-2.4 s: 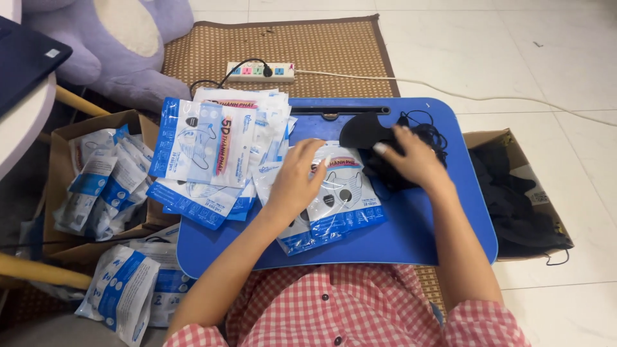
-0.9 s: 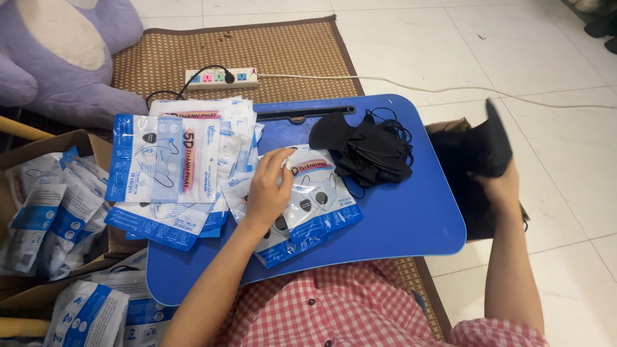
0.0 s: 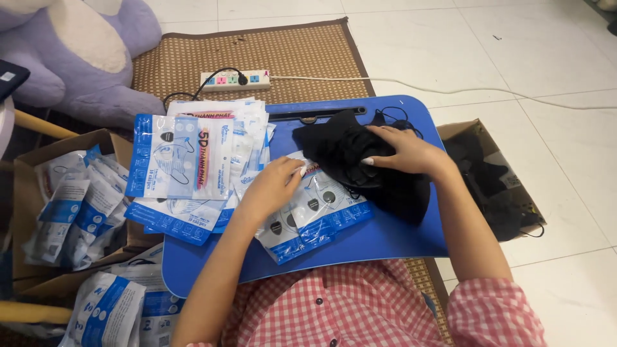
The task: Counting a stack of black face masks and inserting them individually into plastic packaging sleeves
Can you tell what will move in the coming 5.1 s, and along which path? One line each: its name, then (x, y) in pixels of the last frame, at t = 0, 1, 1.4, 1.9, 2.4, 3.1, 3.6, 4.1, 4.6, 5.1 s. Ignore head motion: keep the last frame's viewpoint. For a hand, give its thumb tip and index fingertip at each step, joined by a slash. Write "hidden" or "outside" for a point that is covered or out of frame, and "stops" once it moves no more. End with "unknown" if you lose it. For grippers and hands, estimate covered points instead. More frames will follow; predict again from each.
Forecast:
stack of folded black face masks: hidden (294, 137) (299, 123) (306, 125) (272, 124) (275, 123) (274, 125) (274, 120) (273, 122) (268, 122)
left hand: (298, 171)/(303, 165) (283, 144)/(283, 135) (286, 144)/(280, 135) (270, 132)/(269, 124) (259, 136)/(265, 127) (266, 138)/(278, 130) (268, 139)/(273, 132) (257, 136)/(275, 127) (267, 138)/(277, 130) (267, 139)/(276, 133)
right hand: (367, 162)/(369, 129) (308, 151)/(294, 146) (320, 131)/(335, 95) (315, 133)/(312, 120) (301, 139)/(303, 122) (297, 158)/(294, 130) (332, 136)/(329, 107) (302, 151)/(279, 133) (280, 165)/(279, 134) (339, 128)/(358, 99)

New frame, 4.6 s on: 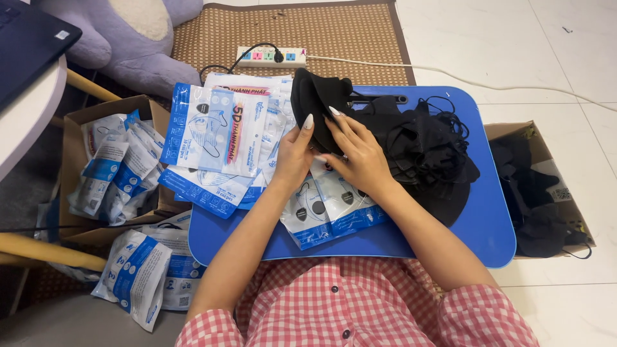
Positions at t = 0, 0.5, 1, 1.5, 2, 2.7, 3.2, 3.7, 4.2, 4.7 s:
stack of folded black face masks: (318, 106) (314, 105) (318, 106) (317, 113) (303, 113) (307, 118) (311, 121) (323, 124) (330, 127) (294, 115)
left hand: (310, 122)/(320, 115) (311, 123)/(319, 118) (313, 123)/(325, 126) (306, 125)/(317, 118) (295, 121)/(296, 113) (300, 121)/(297, 116) (305, 122)/(302, 115) (312, 127)/(321, 123) (325, 132)/(330, 128) (289, 117)/(282, 115)
right hand: (321, 151)/(325, 119) (387, 118)/(416, 88) (320, 147)/(325, 115) (382, 122)/(415, 94) (345, 123)/(341, 122) (417, 102)/(404, 96) (416, 99)/(408, 106) (364, 117)/(359, 129) (368, 122)/(349, 124) (352, 146)/(359, 122)

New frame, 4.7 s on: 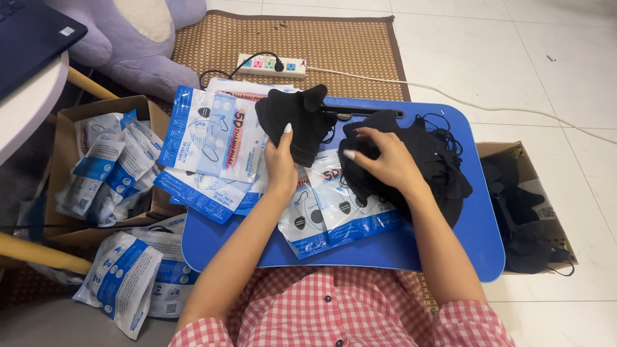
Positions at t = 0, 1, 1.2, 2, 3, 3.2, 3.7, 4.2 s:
stack of folded black face masks: (296, 122) (315, 128) (327, 134) (326, 134) (298, 125) (298, 125) (329, 134) (336, 138)
left hand: (293, 124)/(283, 122) (312, 134)/(313, 134) (322, 140)/(327, 141) (320, 138)/(321, 140) (292, 127)/(289, 126) (291, 125)/(290, 126) (324, 144)/(329, 141) (329, 148)/(332, 147)
right hand: (351, 155)/(358, 133) (378, 133)/(368, 119) (350, 149)/(337, 136) (374, 125)/(365, 114) (362, 155)/(364, 146) (364, 151)/(364, 144) (351, 149)/(347, 136) (362, 162)/(362, 155)

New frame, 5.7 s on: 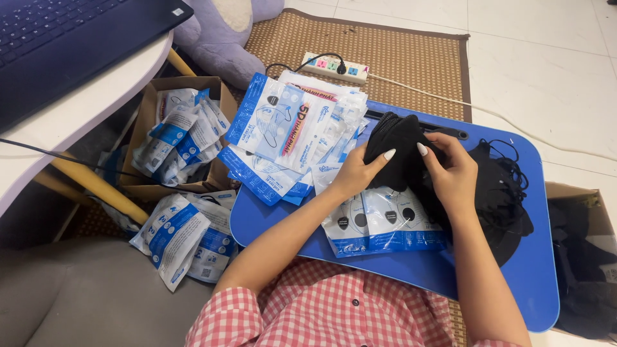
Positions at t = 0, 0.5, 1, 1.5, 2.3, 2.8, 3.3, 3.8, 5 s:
stack of folded black face masks: (395, 149) (387, 140) (377, 136) (370, 134) (369, 135) (372, 136) (372, 137) (372, 138) (386, 146)
left hand: (390, 153)/(391, 155) (380, 143)/(381, 144) (378, 138)/(376, 138) (364, 134)/(358, 132) (364, 134)/(355, 131) (367, 136)/(359, 134) (369, 137)/(359, 135) (368, 139)/(363, 137) (377, 149)/(377, 148)
right hand: (420, 148)/(426, 137) (444, 140)/(445, 131) (422, 167)/(440, 153) (402, 176)/(425, 159) (429, 158)/(427, 148) (467, 139)/(480, 133) (455, 137)/(459, 133) (458, 141)/(459, 142) (430, 145)/(440, 126)

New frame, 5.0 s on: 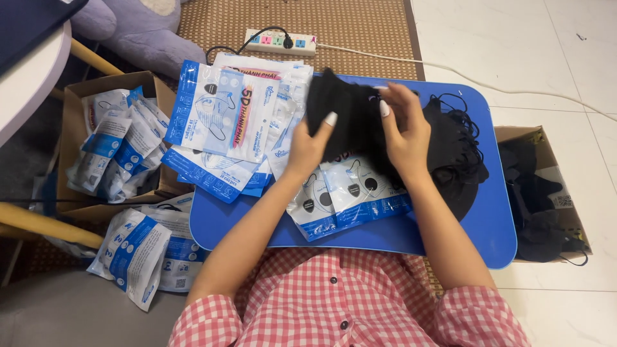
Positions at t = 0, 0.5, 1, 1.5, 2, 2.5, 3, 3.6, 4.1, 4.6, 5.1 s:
stack of folded black face masks: (339, 114) (308, 100) (332, 112) (325, 111) (342, 109) (310, 98) (313, 101) (316, 102) (317, 103) (332, 111) (342, 109)
left hand: (331, 119)/(332, 117) (305, 101)/(298, 102) (330, 110)/(325, 109) (322, 106)/(317, 106) (347, 127)/(338, 104) (314, 104)/(304, 101) (320, 101)/(303, 102) (321, 102)/(306, 102) (322, 103)/(307, 105) (326, 114)/(326, 111) (353, 130)/(346, 99)
right hand: (382, 106)/(389, 85) (361, 155)/(364, 125) (377, 113)/(382, 84) (347, 137)/(336, 123) (383, 112)/(392, 82) (379, 116)/(389, 98) (367, 142)/(379, 126) (445, 90)/(428, 80) (418, 88)/(413, 84) (342, 128)/(351, 92) (355, 124)/(365, 87)

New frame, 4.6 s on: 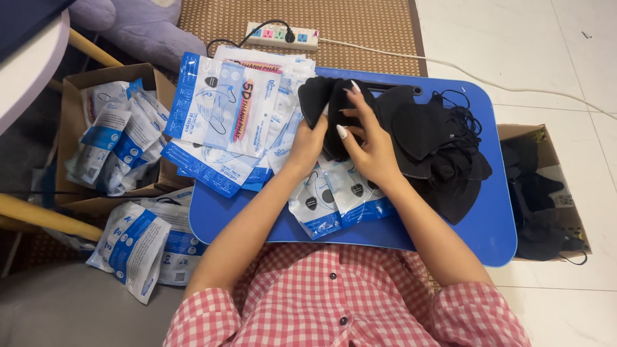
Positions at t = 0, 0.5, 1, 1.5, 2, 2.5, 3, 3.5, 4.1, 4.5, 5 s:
stack of folded black face masks: (333, 111) (343, 109) (342, 112) (326, 107) (344, 118) (352, 122) (320, 98) (321, 100) (320, 99) (318, 100) (324, 104)
left hand: (327, 114)/(327, 111) (354, 130)/(347, 99) (344, 120)/(341, 112) (310, 89)/(319, 98) (335, 116)/(337, 116) (350, 139)/(356, 110) (319, 102)/(310, 96) (321, 101)/(309, 98) (317, 104)/(315, 99) (324, 98)/(309, 97) (327, 101)/(316, 98)
right hand: (343, 128)/(352, 92) (356, 124)/(366, 87) (365, 111)/(370, 102) (409, 100)/(414, 91) (366, 109)/(368, 99) (347, 128)/(363, 83) (394, 139)/(421, 106) (413, 101)/(410, 96) (432, 85)/(438, 69) (441, 82)/(444, 80) (448, 88)/(461, 78)

